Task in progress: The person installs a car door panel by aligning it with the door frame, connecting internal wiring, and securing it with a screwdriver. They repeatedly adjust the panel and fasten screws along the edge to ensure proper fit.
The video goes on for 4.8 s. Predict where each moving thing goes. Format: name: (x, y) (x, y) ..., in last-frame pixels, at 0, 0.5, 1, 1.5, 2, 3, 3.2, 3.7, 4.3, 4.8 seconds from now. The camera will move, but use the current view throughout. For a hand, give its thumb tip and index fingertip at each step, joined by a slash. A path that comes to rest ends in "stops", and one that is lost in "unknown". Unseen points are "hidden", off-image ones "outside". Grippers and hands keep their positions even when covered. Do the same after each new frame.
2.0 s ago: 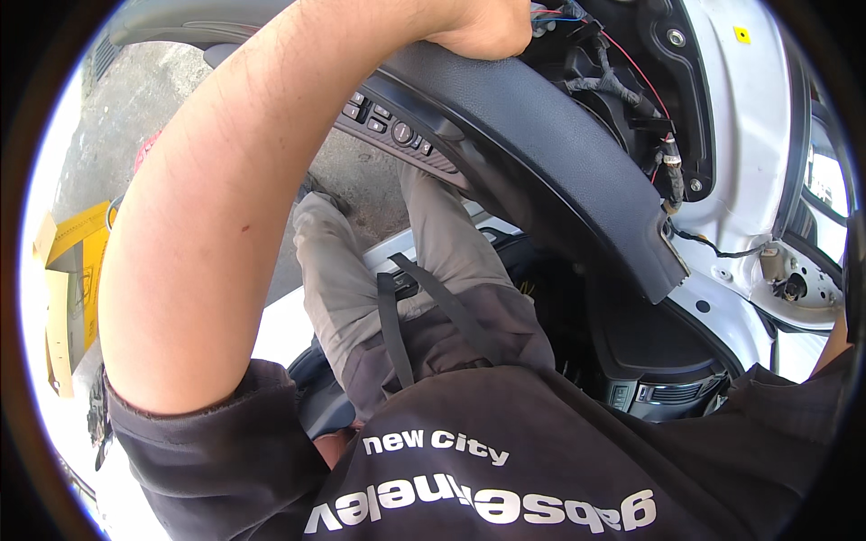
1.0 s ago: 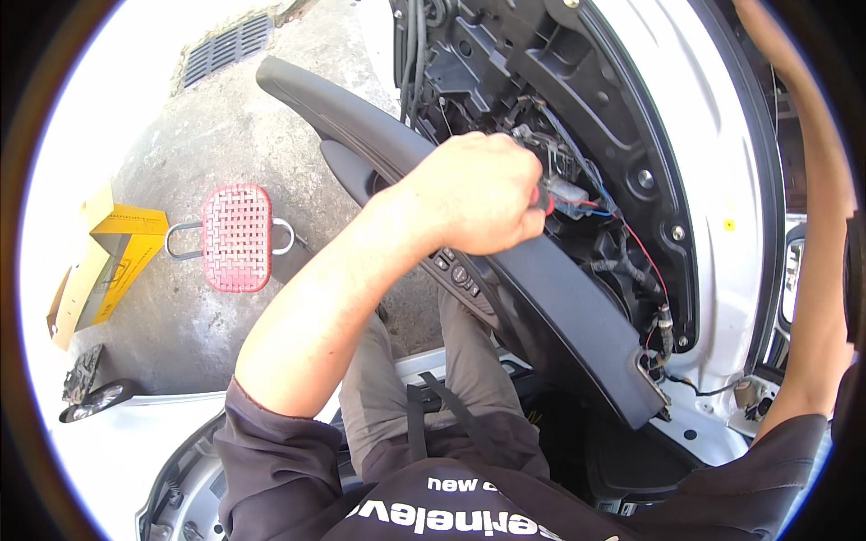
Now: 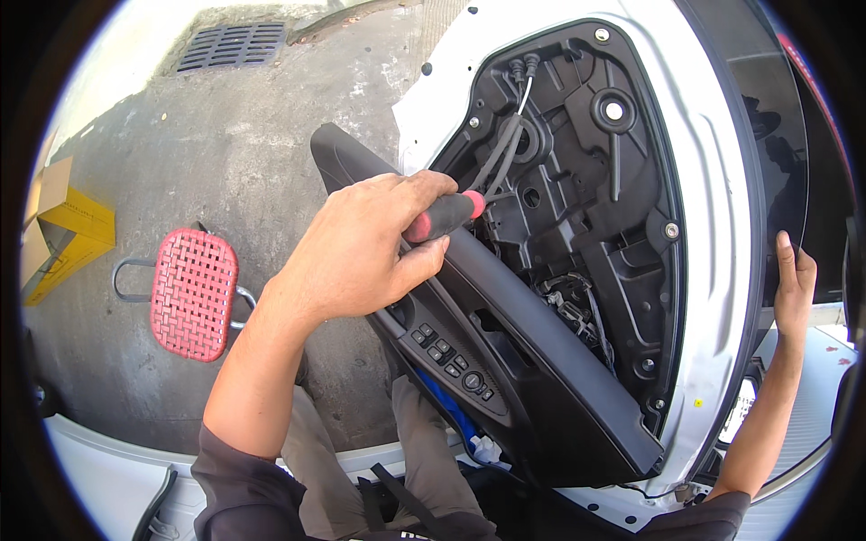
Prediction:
red and black screwdriver: (455, 212) (475, 194) (514, 187) (539, 184) (537, 193) (532, 209) (528, 210) (480, 206) (392, 189) hidden
tinted car window glass: (774, 156) (791, 197) (793, 198) (791, 190) (795, 175) (786, 176) (784, 177) (777, 182) (732, 60) (671, 11)
left hand: (434, 245)/(446, 193) (429, 225)/(464, 167) (475, 208)/(516, 160) (512, 195)/(525, 165) (505, 228)/(516, 194) (506, 230)/(522, 194) (507, 224)/(515, 191) (446, 240)/(453, 180) (283, 94)/(322, 128) unknown
right hand: (782, 235)/(777, 274) (796, 262)/(793, 289) (795, 265)/(793, 285) (797, 265)/(793, 279) (795, 256)/(791, 283) unknown

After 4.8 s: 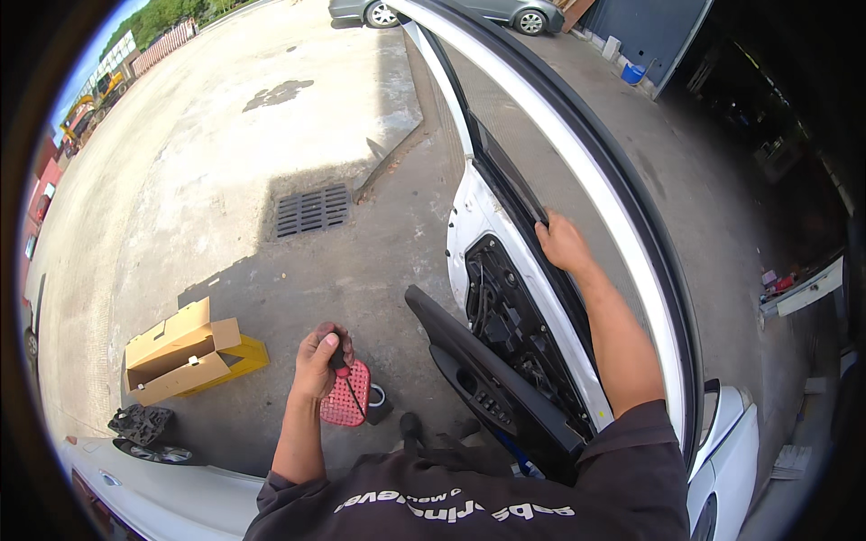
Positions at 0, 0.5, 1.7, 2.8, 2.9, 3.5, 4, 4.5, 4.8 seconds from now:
red and black screwdriver: (342, 369) (438, 271) (450, 262) (373, 244) (382, 258) (412, 373) (406, 362) (412, 358) (405, 363)
black car door trim panel: (494, 383) (494, 383) (494, 383) (494, 383) (494, 383) (494, 383) (494, 383) (478, 372) (476, 379)
left hand: (336, 338)/(345, 332) (464, 285)/(460, 261) (481, 313)/(473, 289) (351, 317)/(354, 314) (357, 327)/(360, 323) (407, 389)/(416, 390) (401, 381)/(414, 382) (402, 376)/(407, 375) (397, 380)/(400, 379)
right hand: (538, 223)/(546, 211) (535, 226)/(543, 215) (457, 496)/(457, 497) (372, 483)/(375, 493) (375, 498)/(381, 512) (392, 524)/(395, 539) (484, 467)/(500, 469) (498, 365)/(507, 379) (490, 380)/(493, 390)

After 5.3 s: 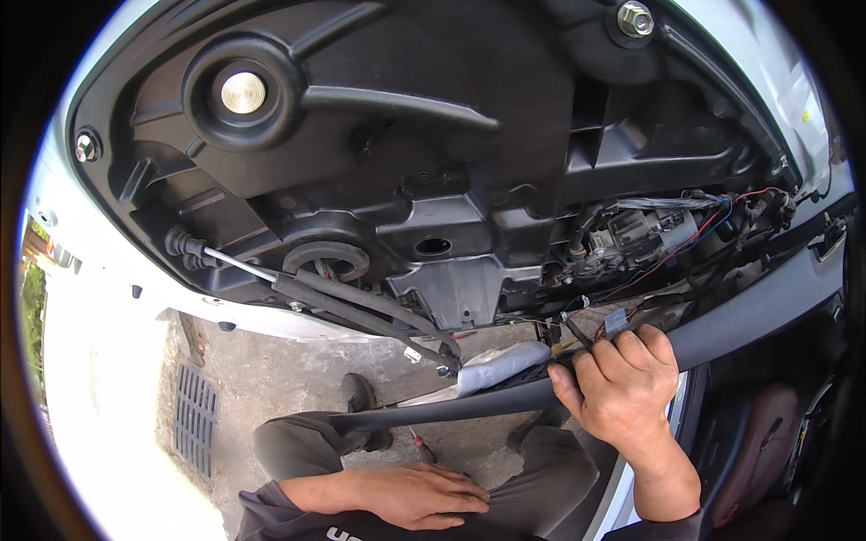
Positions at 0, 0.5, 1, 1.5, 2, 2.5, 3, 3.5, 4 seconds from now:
black car door trim panel: (575, 383) (582, 377) (612, 335) (604, 345) (602, 338) (604, 341) (569, 345) (595, 376) (597, 370)
right hand: (560, 371)/(585, 364) (557, 355)/(585, 358) (673, 385)/(673, 370) (590, 383)/(618, 351) (590, 381)/(619, 352) (586, 384)/(622, 353) (590, 382)/(619, 355) (499, 397)/(495, 361) (482, 379)/(500, 368)

